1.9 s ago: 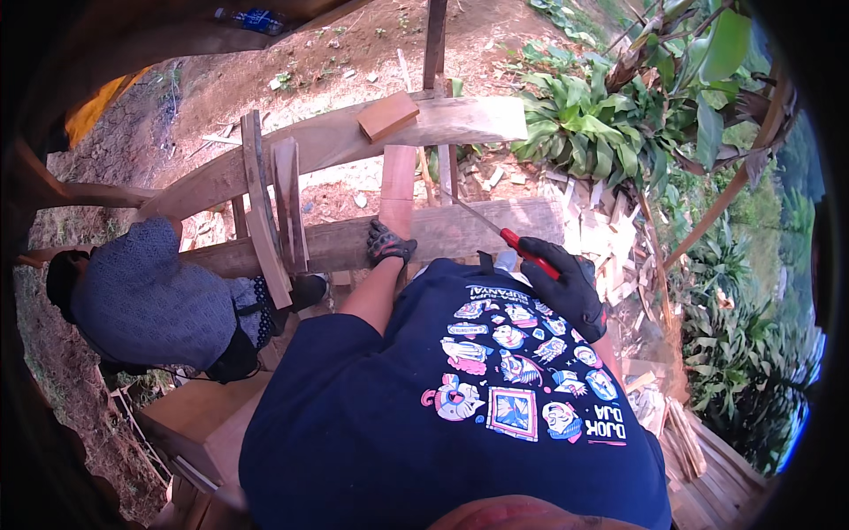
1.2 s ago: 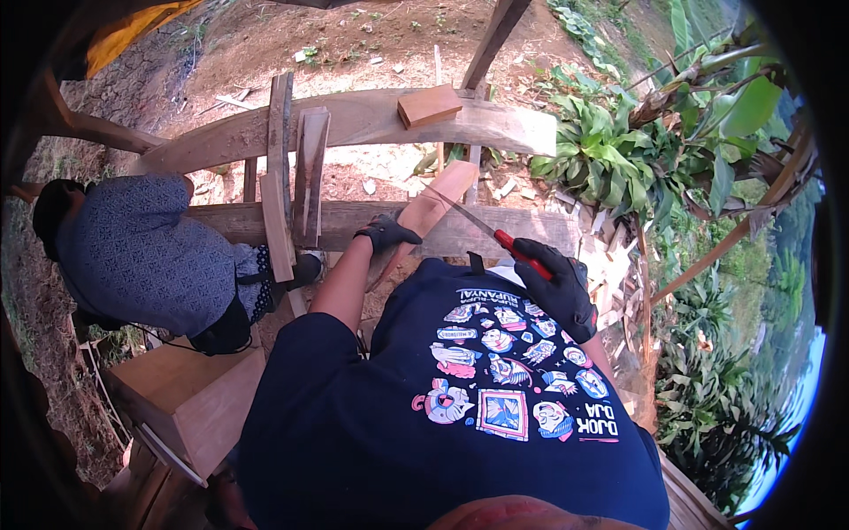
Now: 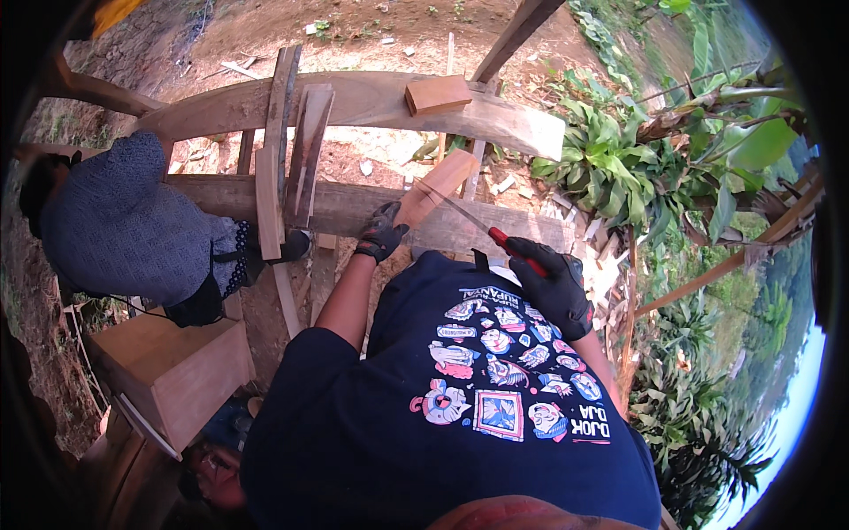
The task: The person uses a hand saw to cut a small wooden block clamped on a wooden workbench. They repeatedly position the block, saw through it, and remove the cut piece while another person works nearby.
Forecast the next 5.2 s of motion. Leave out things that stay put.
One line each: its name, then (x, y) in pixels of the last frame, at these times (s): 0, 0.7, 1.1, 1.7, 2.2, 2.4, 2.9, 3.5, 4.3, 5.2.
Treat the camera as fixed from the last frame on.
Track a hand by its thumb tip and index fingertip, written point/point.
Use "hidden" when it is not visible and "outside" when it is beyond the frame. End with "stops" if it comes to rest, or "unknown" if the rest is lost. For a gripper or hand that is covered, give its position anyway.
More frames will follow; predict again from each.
red-handled hand saw: (491, 232) (494, 225) (489, 223) (469, 211) (424, 189) (411, 175) (458, 200) (415, 184) (398, 174) (409, 178)
left hand: (408, 227)/(397, 202) (418, 217)/(402, 204) (421, 216)/(405, 203) (422, 221)/(407, 200) (425, 220)/(408, 197) (427, 215)/(411, 194) (424, 221)/(406, 198) (428, 220)/(415, 200) stops
right hand: (514, 266)/(512, 243) (520, 257)/(516, 233) (521, 258)/(516, 231) (497, 237)/(488, 213) (442, 209)/(431, 193) (428, 186)/(421, 175) (490, 223)/(470, 197) (429, 198)/(422, 186) (411, 186)/(406, 177) (427, 189)/(415, 174)

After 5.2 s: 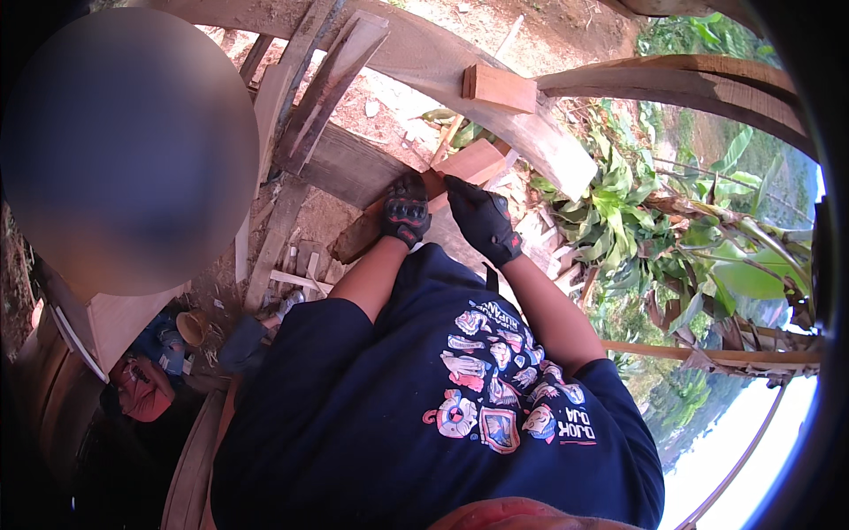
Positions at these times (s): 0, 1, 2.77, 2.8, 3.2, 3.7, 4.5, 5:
red-handled hand saw: (439, 174) (429, 163) (481, 219) (467, 206) (414, 155) (509, 238) (514, 254) (408, 149)
right hand: (455, 195)/(448, 172) (442, 179)/(436, 162) (507, 247)/(494, 222) (496, 235)/(481, 211) (427, 168)/(422, 156) (535, 270)/(526, 245) (539, 289)/(528, 259) (417, 161)/(415, 153)

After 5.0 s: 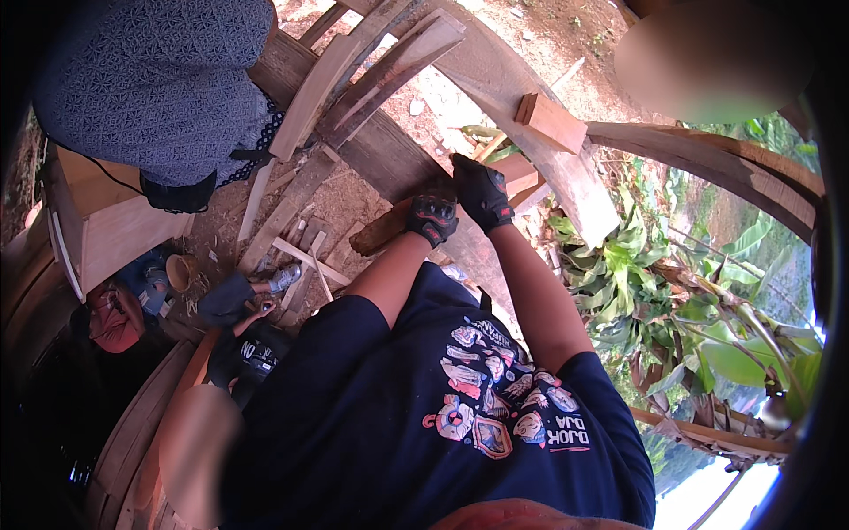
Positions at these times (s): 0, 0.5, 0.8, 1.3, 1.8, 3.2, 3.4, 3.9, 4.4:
red-handled hand saw: (451, 156) (520, 253) (507, 226) (450, 153) (530, 263) (473, 186) (445, 162) (492, 222) (527, 240)
long reddish wooden plank: (448, 196) (459, 189) (460, 192) (457, 190) (464, 191) (460, 192) (452, 198) (463, 180) (457, 186)
left hand: (455, 217)/(448, 202) (451, 210)/(442, 175) (450, 212)/(445, 180) (455, 215)/(449, 203) (454, 214)/(446, 178) (455, 216)/(447, 183) (457, 212)/(448, 195) (452, 201)/(444, 178) (449, 201)/(440, 181)
right hand: (458, 170)/(456, 162) (539, 289)/(534, 262) (527, 256)/(519, 232) (453, 160)/(454, 155) (550, 303)/(542, 274) (489, 206)/(481, 186) (450, 171)/(449, 165) (505, 258)/(506, 230) (551, 272)/(545, 240)

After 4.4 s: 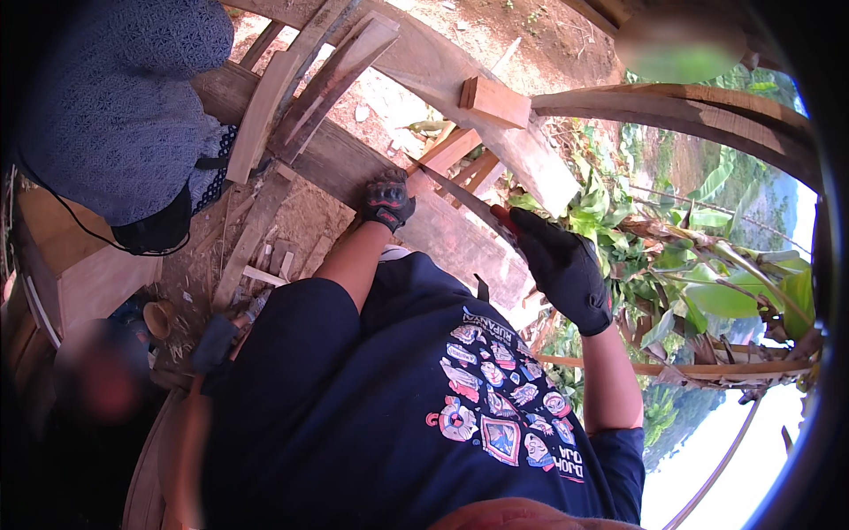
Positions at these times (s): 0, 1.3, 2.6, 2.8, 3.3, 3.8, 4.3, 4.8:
red-handled hand saw: (494, 216) (454, 171) (478, 195) (465, 181) (392, 141) (471, 196) (391, 150) (456, 183)
left hand: (411, 197)/(400, 179) (416, 198)/(409, 184) (416, 197)/(408, 183) (417, 196)/(408, 181) (416, 202)/(407, 186) (412, 197)/(405, 185) (417, 206)/(409, 193) (415, 194)/(406, 183)
right hand: (522, 243)/(511, 214) (482, 193)/(470, 171) (512, 230)/(493, 198) (494, 210)/(480, 183) (395, 135)/(396, 137) (504, 225)/(488, 195) (393, 151)/(397, 147) (485, 211)/(469, 187)

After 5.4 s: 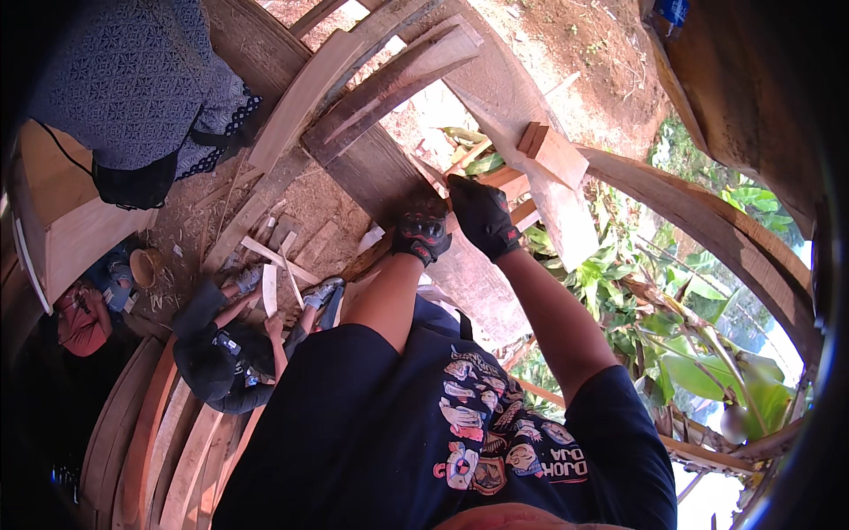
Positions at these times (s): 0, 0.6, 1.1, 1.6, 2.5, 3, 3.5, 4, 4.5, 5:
red-handled hand saw: (444, 182) (540, 280) (509, 245) (445, 175) (530, 301) (437, 150) (524, 276) (542, 320) (455, 185) (489, 219)
right hand: (454, 194)/(450, 184) (565, 316)/(559, 295) (533, 272)/(523, 245) (449, 186)/(447, 177) (543, 335)/(543, 309) (447, 163)/(439, 149) (544, 312)/(542, 289) (562, 356)/(558, 334) (470, 202)/(463, 184) (509, 250)/(500, 222)

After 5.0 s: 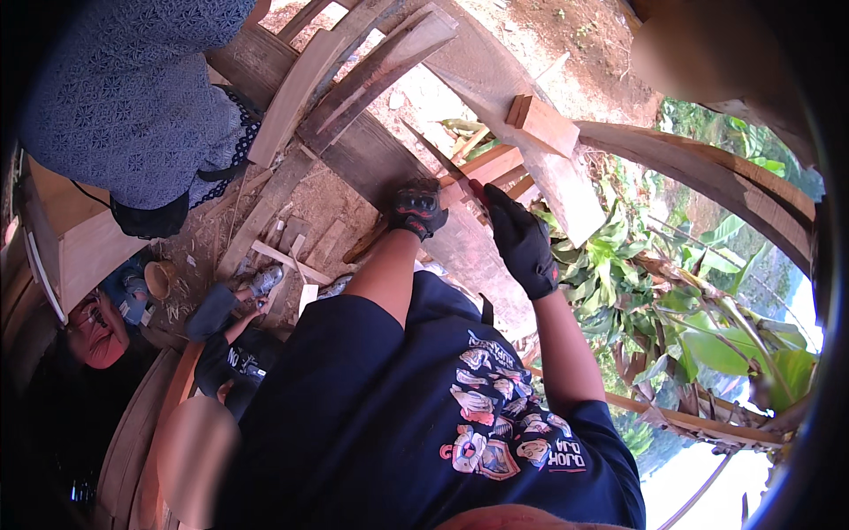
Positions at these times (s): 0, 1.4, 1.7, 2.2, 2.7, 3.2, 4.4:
red-handled hand saw: (472, 185) (531, 264) (499, 210) (439, 155) (540, 308) (482, 256) (517, 245)
long reddish wooden plank: (448, 189) (447, 187) (448, 191) (441, 191) (442, 189) (438, 191) (431, 174)
left hand: (441, 203)/(434, 191) (441, 201)/(432, 189) (440, 207)/(434, 193) (437, 198)/(431, 188) (438, 201)/(428, 188) (437, 198)/(428, 189) (434, 199)/(412, 175)
right hand: (497, 214)/(485, 187) (557, 298)/(548, 272) (529, 229)/(520, 212) (453, 174)/(445, 153) (558, 350)/(557, 321) (471, 319)/(475, 279) (536, 273)/(530, 255)

